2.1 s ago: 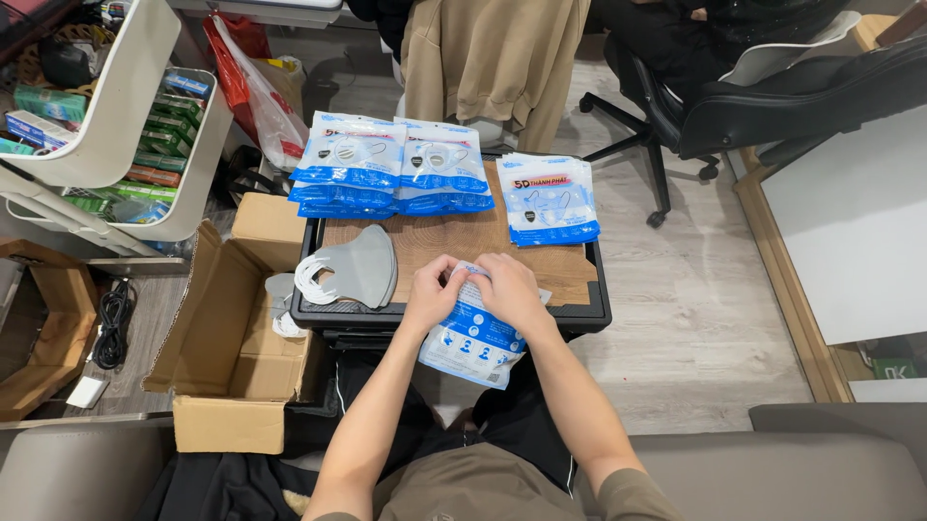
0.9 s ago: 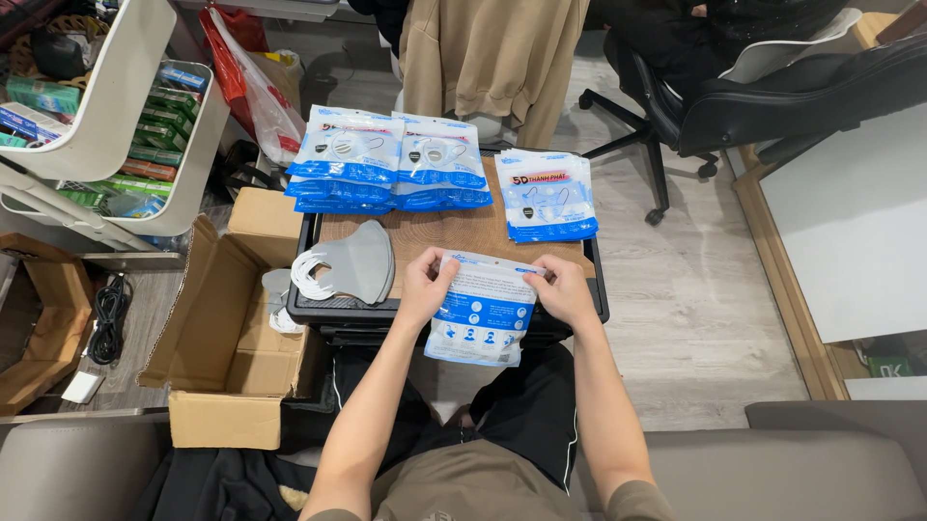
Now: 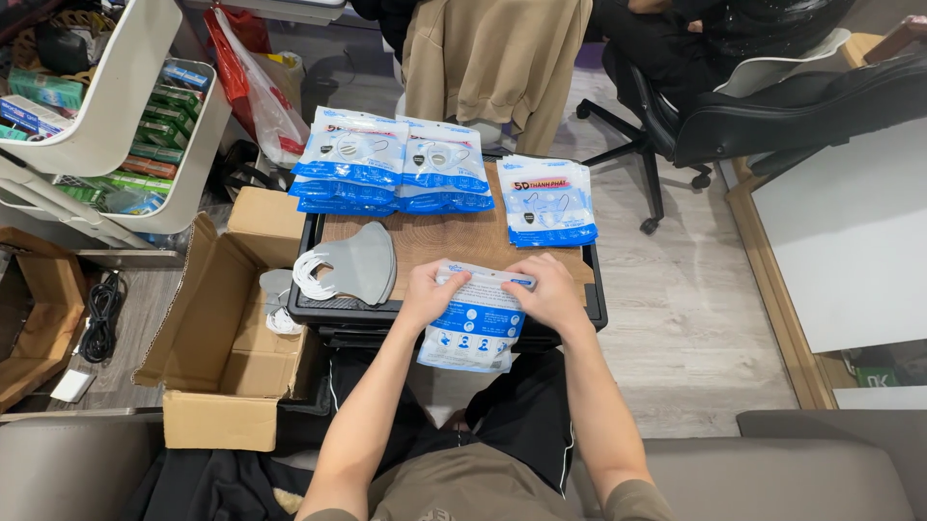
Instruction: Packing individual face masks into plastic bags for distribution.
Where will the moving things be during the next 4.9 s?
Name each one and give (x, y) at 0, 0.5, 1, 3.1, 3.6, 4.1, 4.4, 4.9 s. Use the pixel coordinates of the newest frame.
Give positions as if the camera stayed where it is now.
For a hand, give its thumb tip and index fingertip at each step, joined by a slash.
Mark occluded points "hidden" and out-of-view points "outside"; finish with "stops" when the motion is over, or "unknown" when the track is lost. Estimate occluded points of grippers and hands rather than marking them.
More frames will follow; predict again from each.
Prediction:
blue and white mask bag: (474, 318) (469, 315) (480, 287) hidden hidden hidden hidden hidden
left hand: (472, 274)/(464, 282) (472, 272)/(465, 278) (443, 251)/(444, 257) unknown
right hand: (501, 285)/(505, 278) (477, 279)/(491, 265) outside unknown

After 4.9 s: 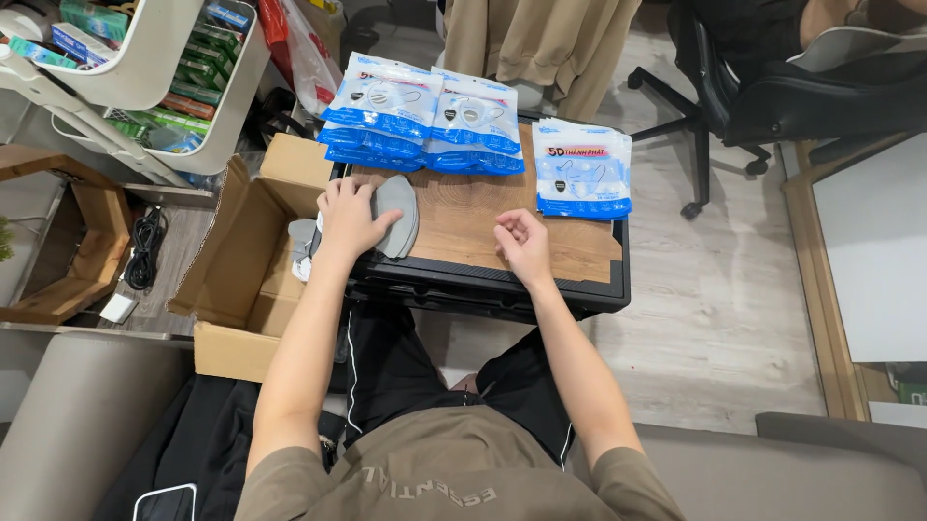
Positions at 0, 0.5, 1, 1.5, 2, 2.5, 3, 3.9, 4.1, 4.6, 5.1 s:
gray face mask bunch: (384, 217) (389, 218) (421, 213) (500, 232) (491, 232) (490, 230) (489, 230) (502, 234) (505, 235) (504, 234) (495, 233)
gray face mask: hidden hidden hidden (393, 207) (393, 207) (393, 207) (403, 195) (512, 219) hidden hidden hidden
left hand: (400, 214)/(373, 191) (388, 202)/(376, 199) (422, 193)/(417, 185) (503, 213)/(497, 203) (427, 182)/(425, 174) (400, 196)/(385, 178) (392, 193)/(387, 194) (498, 204)/(492, 199) (505, 208)/(495, 203) (507, 205)/(496, 204) (478, 202)/(474, 194)

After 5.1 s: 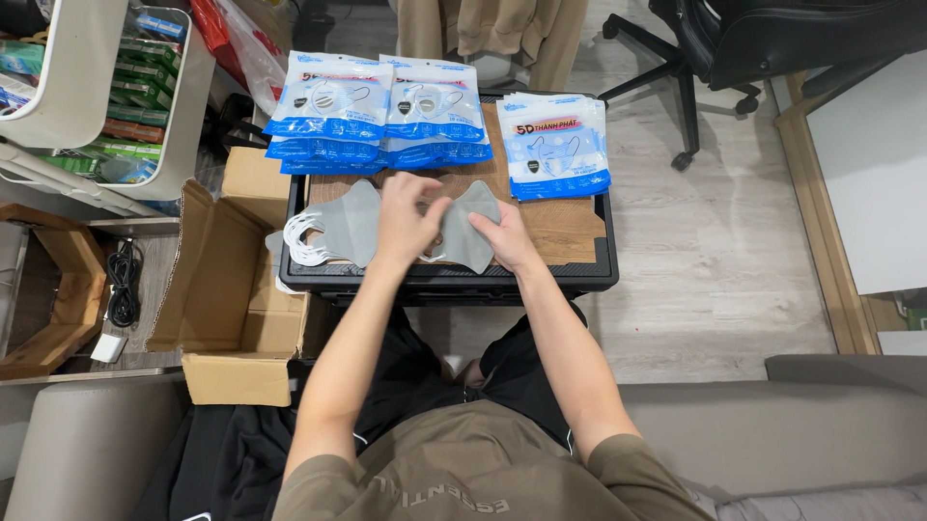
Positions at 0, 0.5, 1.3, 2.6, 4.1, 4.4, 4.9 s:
gray face mask: (348, 224) (348, 224) (355, 222) (472, 224) hidden hidden hidden
left hand: (446, 197)/(440, 189) (350, 194)/(337, 186) (347, 197)/(344, 197) (461, 196)/(458, 198) (361, 196)/(353, 190) (361, 196)/(351, 187) (352, 198)/(348, 200)
right hand: (467, 214)/(467, 209) (467, 212)/(467, 209) (467, 213)/(467, 210) (485, 196)/(472, 193) (468, 215)/(466, 206) stops

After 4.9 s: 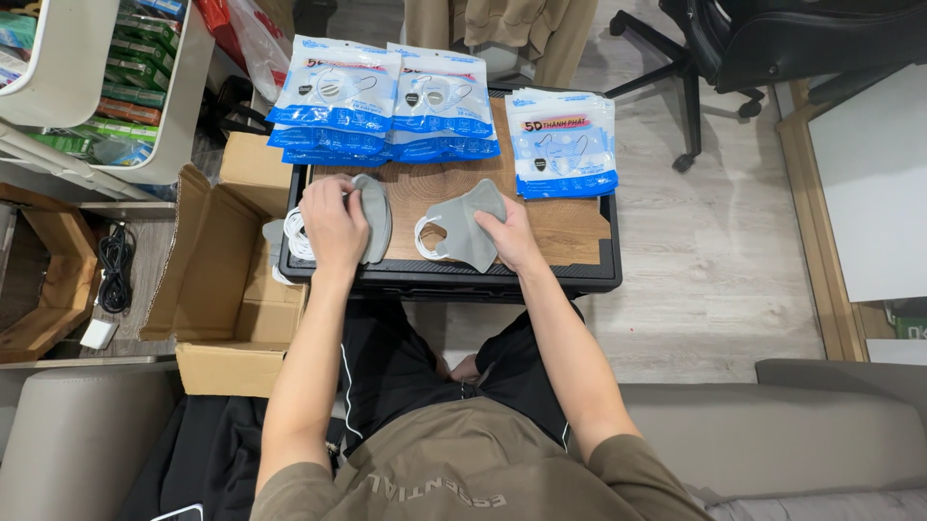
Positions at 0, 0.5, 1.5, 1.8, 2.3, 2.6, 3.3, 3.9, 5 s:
gray face mask bunch: (468, 227) (473, 226) (487, 228) (483, 228) (469, 224) stops
gray face mask: (366, 220) (394, 221) (484, 227) hidden hidden hidden hidden hidden hidden
gray face mask: hidden hidden (355, 225) (355, 225) (355, 225) (355, 225) (355, 225) (361, 217) (381, 218)
left hand: (356, 192)/(352, 194) (381, 190)/(379, 187) (483, 194)/(479, 188) (484, 194)/(483, 184) (401, 182)/(401, 175) (353, 190)/(346, 184) (357, 195)/(344, 191) (349, 196)/(342, 194) (359, 185)/(366, 184)

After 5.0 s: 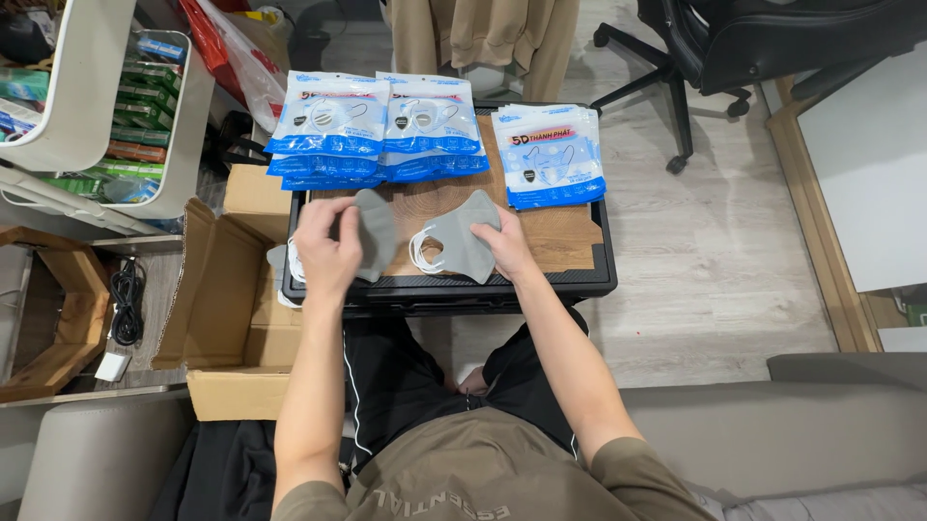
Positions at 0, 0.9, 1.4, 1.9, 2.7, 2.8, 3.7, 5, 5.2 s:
gray face mask bunch: (462, 237) (478, 242) (472, 241) (469, 239) (496, 244) (503, 251) (455, 252) (466, 236) (467, 235)
gray face mask: (368, 234) (479, 242) hidden hidden hidden hidden hidden hidden hidden
left hand: (353, 206)/(360, 205) (469, 206)/(467, 206) (466, 211)/(459, 208) (463, 215)/(452, 219) (486, 212)/(478, 222) (497, 219)/(488, 229) (449, 221)/(446, 234) (366, 221)/(343, 206) (346, 219)/(340, 215)
right hand: (471, 227)/(469, 212) (474, 227)/(469, 211) (471, 226)/(467, 210) (470, 228)/(468, 212) (432, 295)/(424, 318) (429, 304)/(422, 328) (533, 268)/(519, 273) (470, 220)/(473, 209) (471, 220)/(475, 208)

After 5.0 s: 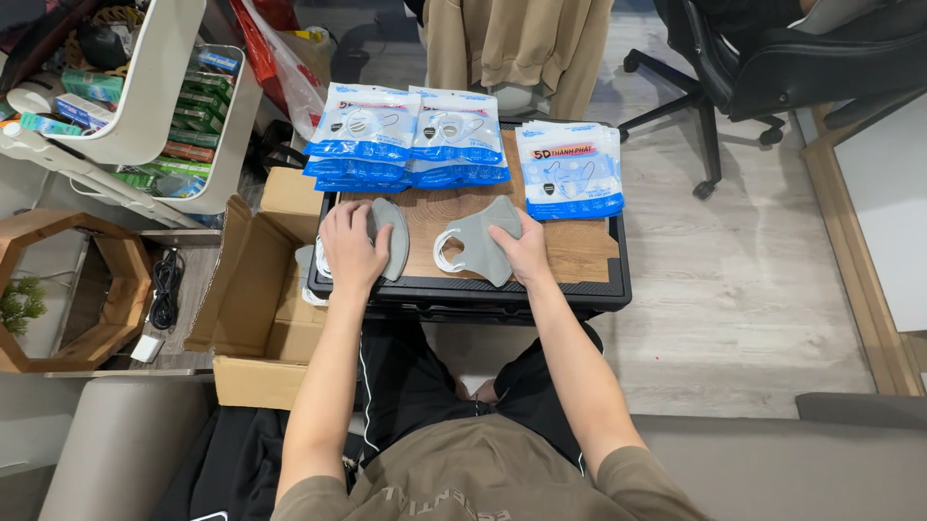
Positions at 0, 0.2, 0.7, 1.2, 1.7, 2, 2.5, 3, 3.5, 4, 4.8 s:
gray face mask: (381, 240) (381, 240) (446, 241) (492, 242) hidden hidden hidden hidden hidden hidden hidden
gray face mask: hidden hidden (380, 239) (380, 239) (380, 239) (380, 239) (380, 239) (380, 239) (395, 233) (401, 229) (494, 232)
left hand: (389, 224)/(369, 208) (370, 220)/(365, 216) (438, 217)/(435, 211) (497, 217)/(488, 211) (496, 220)/(488, 212) (486, 226)/(480, 211) (377, 212)/(379, 205) (382, 219)/(370, 211) (376, 218)/(372, 219) (373, 212)/(376, 213) (500, 208)/(490, 213)
right hand: (487, 227)/(491, 216) (489, 227)/(493, 216) (497, 221)/(497, 213) (511, 213)/(499, 213) (505, 215)/(499, 214) (503, 215)/(498, 215) (500, 212)/(496, 216) (499, 211)/(495, 216) (499, 213)/(496, 217) (499, 213)/(495, 217) (512, 212)/(500, 209)

